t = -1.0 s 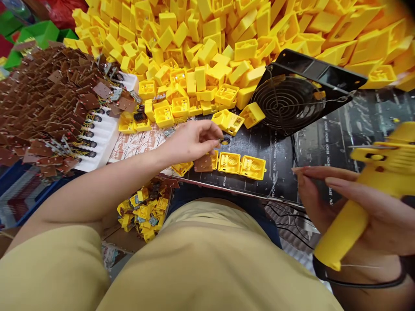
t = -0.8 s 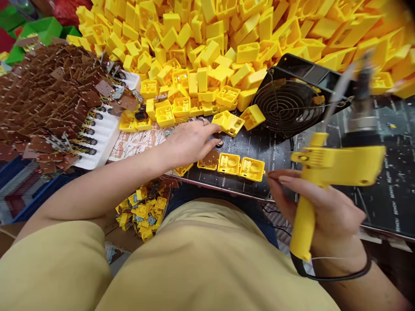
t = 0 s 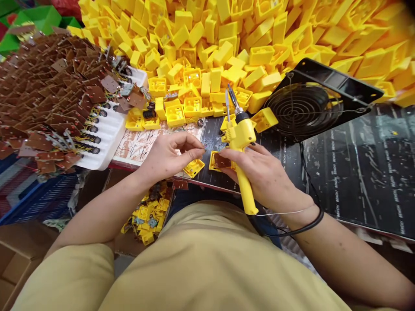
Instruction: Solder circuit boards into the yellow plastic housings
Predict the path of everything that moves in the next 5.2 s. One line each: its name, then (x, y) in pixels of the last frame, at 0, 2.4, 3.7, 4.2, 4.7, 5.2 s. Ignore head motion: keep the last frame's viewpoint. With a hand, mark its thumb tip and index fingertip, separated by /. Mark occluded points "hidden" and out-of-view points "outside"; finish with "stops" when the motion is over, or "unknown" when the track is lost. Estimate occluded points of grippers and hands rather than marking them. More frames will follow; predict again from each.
yellow soldering gun: (241, 138) (284, 190) hidden (361, 173) (310, 158) (261, 144)
yellow plastic housing: (217, 162) (225, 165) (225, 165) (218, 159) (211, 154) (207, 153)
small wired circuit board: (222, 161) (240, 160) (242, 164) (244, 165) (217, 161) (195, 158)
left hand: (203, 152)/(202, 151) (225, 161)/(224, 165) (220, 161)/(222, 162) (249, 155)/(245, 157) (201, 149)/(200, 157) (197, 145)/(198, 147)
right hand: (227, 164)/(221, 158) (297, 214)/(297, 208) unknown

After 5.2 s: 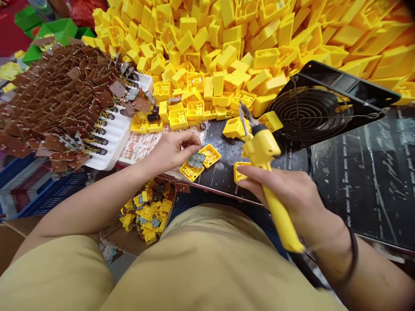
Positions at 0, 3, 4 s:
yellow soldering gun: (262, 150) hidden (277, 151)
yellow plastic housing: (271, 178) (271, 178) (262, 178)
left hand: (199, 148)/(200, 150) (211, 162)/(212, 167) (152, 176)/(160, 161)

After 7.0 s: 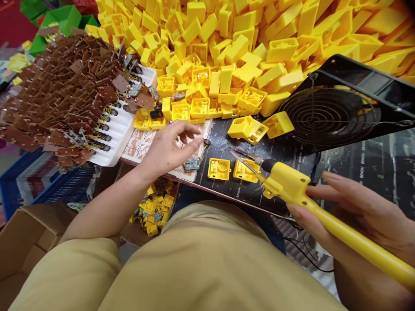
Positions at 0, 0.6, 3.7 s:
yellow soldering gun: (278, 185) (289, 174) hidden
small wired circuit board: (192, 163) (190, 176) (201, 185)
left hand: (203, 145)/(201, 140) (195, 164)/(198, 165) (209, 169)/(211, 173)

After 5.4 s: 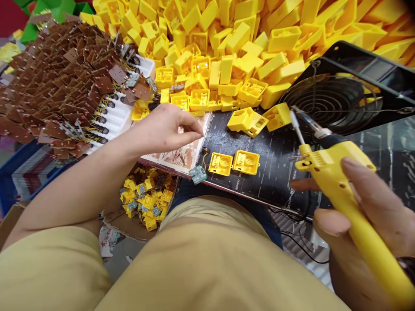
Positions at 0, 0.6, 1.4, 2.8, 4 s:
yellow soldering gun: (336, 171) (296, 144) (302, 146) (271, 148) (255, 124)
yellow plastic housing: (246, 162) (243, 162) (252, 159) (233, 169) (217, 158)
yellow plastic housing: (240, 120) (240, 120) (240, 120) (203, 149) (210, 152)
left hand: (199, 137)/(202, 140) (167, 172)/(180, 151) (207, 190)/(217, 166) (208, 160)/(211, 143) (202, 144)/(199, 149)
right hand: (306, 201)/(347, 165) (250, 174)/(260, 158) (248, 171)/(265, 156) (236, 179)/(243, 156) (223, 161)/(224, 148)

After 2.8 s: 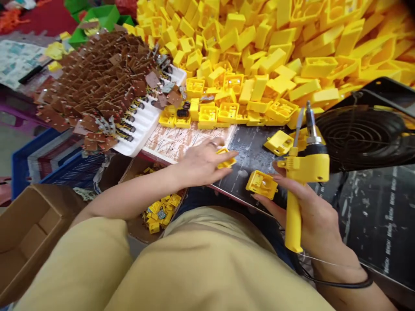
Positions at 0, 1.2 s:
yellow soldering gun: (303, 168) (295, 142)
yellow plastic housing: (261, 183) (253, 171)
yellow plastic housing: (226, 158) (239, 163)
left hand: (230, 170)/(234, 153) (232, 154)/(227, 159)
right hand: (258, 193)/(274, 172) (252, 174)/(258, 162)

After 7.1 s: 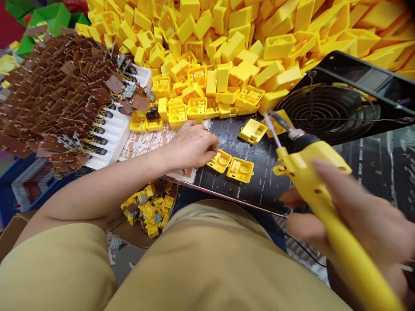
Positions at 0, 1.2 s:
yellow soldering gun: (313, 171) (255, 148)
yellow plastic housing: (241, 170) (223, 164)
left hand: (209, 150)/(208, 154) (186, 149)/(192, 145)
right hand: (278, 203)/(297, 168) (228, 176)/(228, 161)

